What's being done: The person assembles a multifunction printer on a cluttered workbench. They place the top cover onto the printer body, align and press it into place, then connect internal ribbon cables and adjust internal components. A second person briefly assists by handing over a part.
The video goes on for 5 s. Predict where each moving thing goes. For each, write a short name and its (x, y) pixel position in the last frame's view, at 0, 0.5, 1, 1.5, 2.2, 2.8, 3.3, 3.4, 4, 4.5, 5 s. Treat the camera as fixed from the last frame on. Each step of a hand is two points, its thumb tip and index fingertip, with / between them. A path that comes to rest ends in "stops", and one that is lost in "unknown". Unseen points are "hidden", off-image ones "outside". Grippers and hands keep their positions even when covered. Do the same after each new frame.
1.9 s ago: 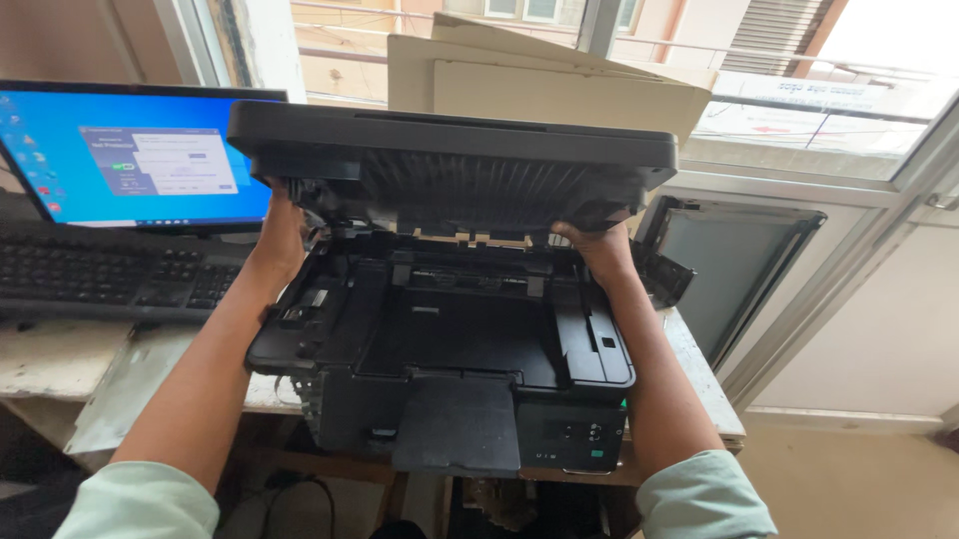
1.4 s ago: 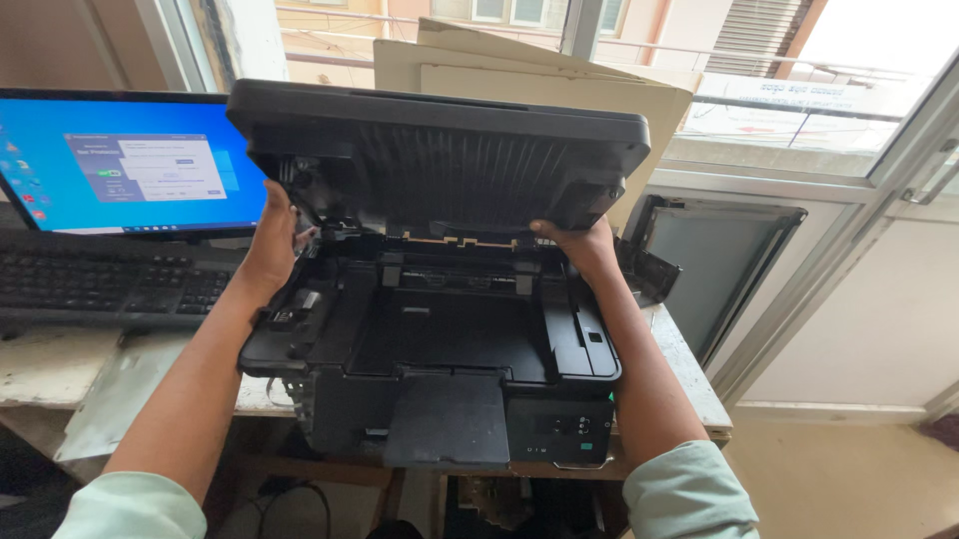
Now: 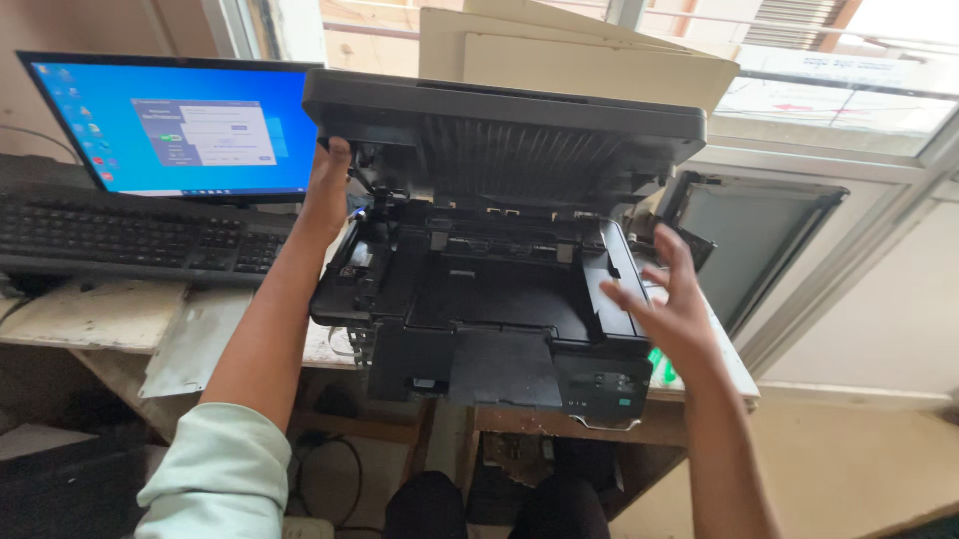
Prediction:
printer top cover (scanner unit): (503, 135) (514, 152) (478, 158) (482, 145) (464, 125) (454, 124) stops
black printer body: (487, 307) (506, 304) (510, 281) (502, 282) stops
left hand: (334, 141)/(322, 116) (359, 173)/(333, 144) (393, 204)/(342, 184) (394, 209)/(343, 179) (386, 196)/(342, 136) (379, 185)/(340, 141) (376, 185)/(338, 142) (376, 185)/(339, 143) (378, 189)/(341, 151) stops
right hand: (602, 285)/(662, 221) (610, 283)/(633, 251) (595, 227)/(607, 199) (425, 224)/(471, 186) (376, 271)/(364, 253) (372, 265)/(342, 259) (380, 244)/(359, 248) (384, 244)/(359, 247) (381, 248)/(356, 245) (381, 251)/(357, 246) (385, 257)/(359, 255)

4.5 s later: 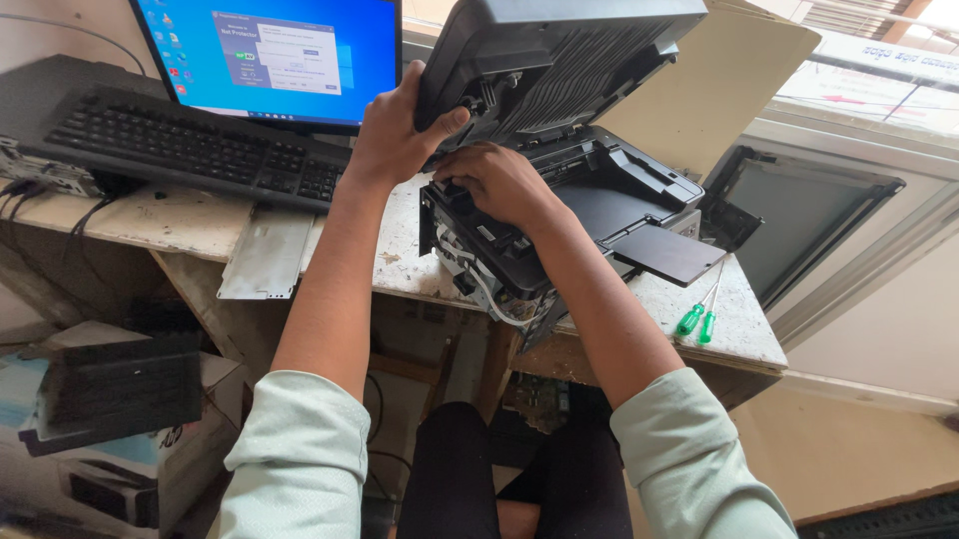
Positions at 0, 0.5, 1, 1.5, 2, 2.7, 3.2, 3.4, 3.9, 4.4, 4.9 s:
right hand: (460, 182)/(439, 176) (463, 189)/(439, 184) (478, 185)/(449, 179) (453, 194)/(439, 186) (451, 186)/(441, 186) (459, 186)/(447, 181) (460, 183)/(446, 185) (460, 183)/(443, 188) (460, 186)/(444, 178) (476, 187)/(447, 179) (514, 125)/(501, 117)

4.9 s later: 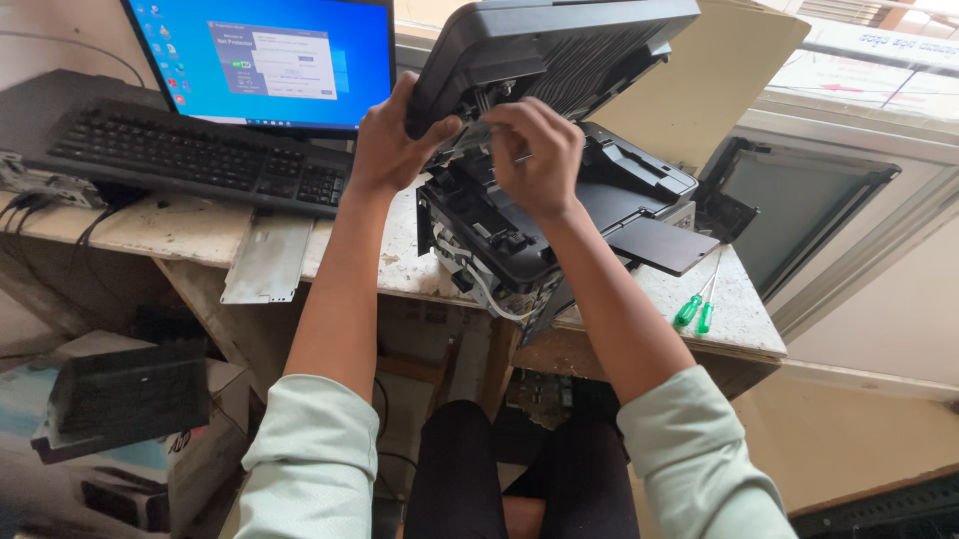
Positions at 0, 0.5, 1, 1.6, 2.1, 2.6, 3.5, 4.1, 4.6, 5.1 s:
printer top cover (scanner unit): (545, 66) (553, 75) (532, 64) (534, 58) (566, 112) (563, 170) (572, 184) (571, 187) (587, 178) (567, 185)
black printer body: (557, 220) (557, 220) (557, 220) (557, 220) (557, 220) (557, 220) (557, 220) (561, 297) (595, 309) (570, 310)
left hand: (463, 124)/(430, 103) (471, 134)/(438, 106) (455, 111)/(425, 95) (462, 114)/(426, 104) (494, 166)/(457, 122) (490, 243)/(475, 174) (431, 155)/(408, 132) (413, 187)/(438, 194) (476, 268)/(487, 257) (485, 281)/(474, 262)
right hand: (503, 125)/(490, 118) (513, 148)/(547, 81) (563, 71)/outside (549, 59)/outside (594, 128)/(616, 69) (613, 219)/(625, 164) (560, 291)/(611, 191) (554, 303)/(620, 258) (694, 281)/(684, 236) (662, 289)/(643, 266)

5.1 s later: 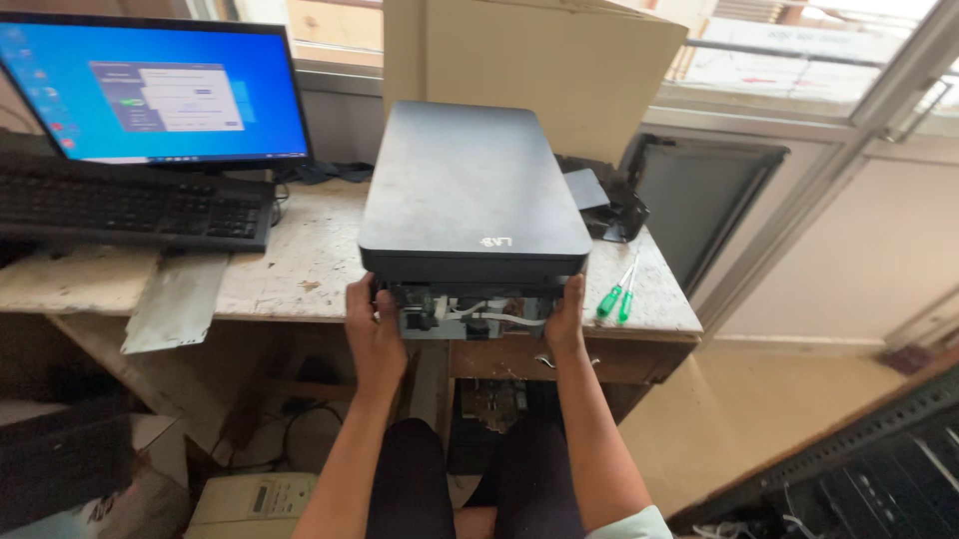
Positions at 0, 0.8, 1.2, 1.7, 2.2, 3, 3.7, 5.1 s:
printer top cover (scanner unit): (470, 187) (466, 192) (454, 240) stops
black printer body: (470, 307) (471, 314) (453, 304) (456, 302) (460, 282) (459, 287) (458, 280) (377, 285)
left hand: (383, 288)/(378, 272) (382, 303)/(375, 279) (321, 277)/(336, 259) (360, 284)/(356, 269) (376, 293)/(376, 274) (375, 290)/(370, 273) (369, 273)/(370, 270) (318, 276)/(321, 274)
right hand: (580, 278)/(564, 258) (577, 273)/(567, 223) (548, 282)/(544, 270) (550, 281)/(552, 284) (544, 288)/(545, 280) (536, 288)/(539, 286) (513, 311)/(522, 295) (512, 324)/(526, 318)

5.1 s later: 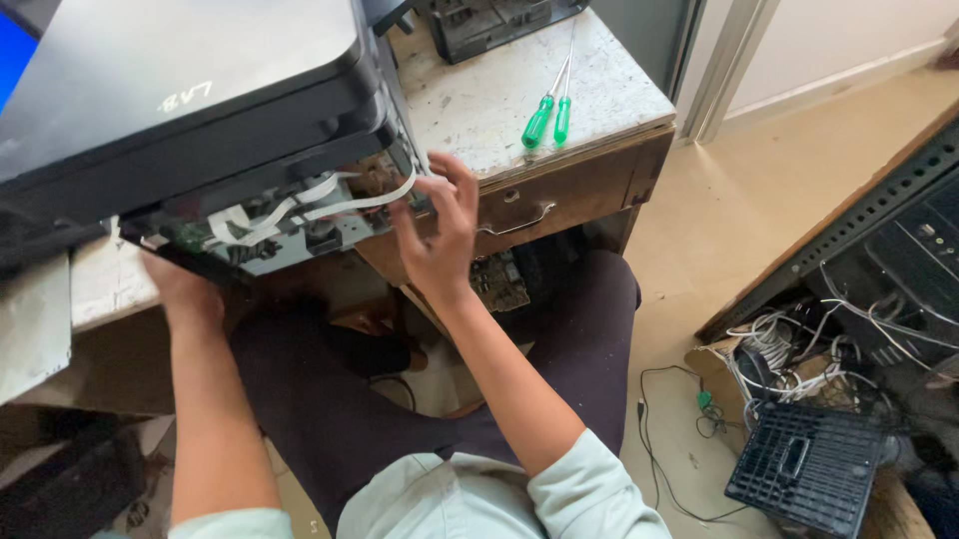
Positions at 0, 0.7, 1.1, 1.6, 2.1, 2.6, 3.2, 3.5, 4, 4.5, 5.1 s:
left hand: (170, 230)/(175, 225) (286, 230)/(274, 231) (330, 189)/(302, 204) (327, 178)/(294, 172) (319, 186)/(322, 217) (340, 167)/(335, 183) (341, 170)/(343, 188) (356, 177)/(364, 197) (268, 321)/(287, 299) (162, 260)/(149, 245) (198, 249)/(190, 237)
right hand: (395, 202)/(407, 186) (418, 268)/(421, 274) (419, 258)/(424, 277) (418, 264)/(424, 277) (414, 271)/(420, 274) (416, 277)/(418, 275) (422, 277)/(421, 276) (428, 287)/(429, 282) (422, 275)/(439, 276) (223, 249)/(236, 240) (207, 238)/(204, 226)

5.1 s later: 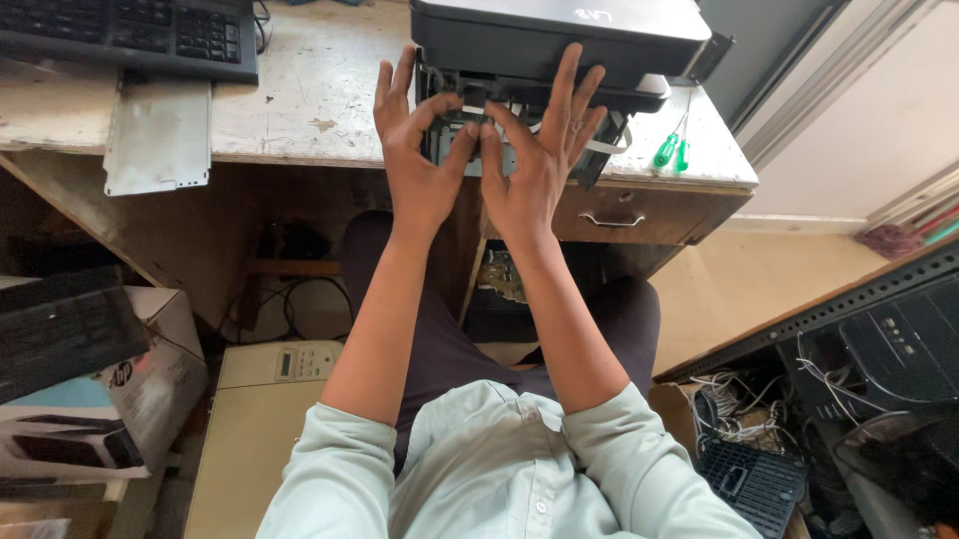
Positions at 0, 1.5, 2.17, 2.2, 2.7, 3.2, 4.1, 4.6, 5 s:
left hand: (472, 127)/(467, 116) (464, 117)/(463, 108) (462, 124)/(459, 104) (462, 123)/(458, 104) (460, 110)/(459, 110) (451, 117)/(463, 108) (457, 105)/(456, 85) (467, 99)/(461, 88) (472, 95)/(462, 88)
right hand: (486, 122)/(483, 113) (481, 114)/(485, 107) (485, 114)/(484, 114) (485, 115)/(485, 115) (487, 117)/(492, 104) (488, 112)/(493, 101) (498, 101)/(501, 92) stops

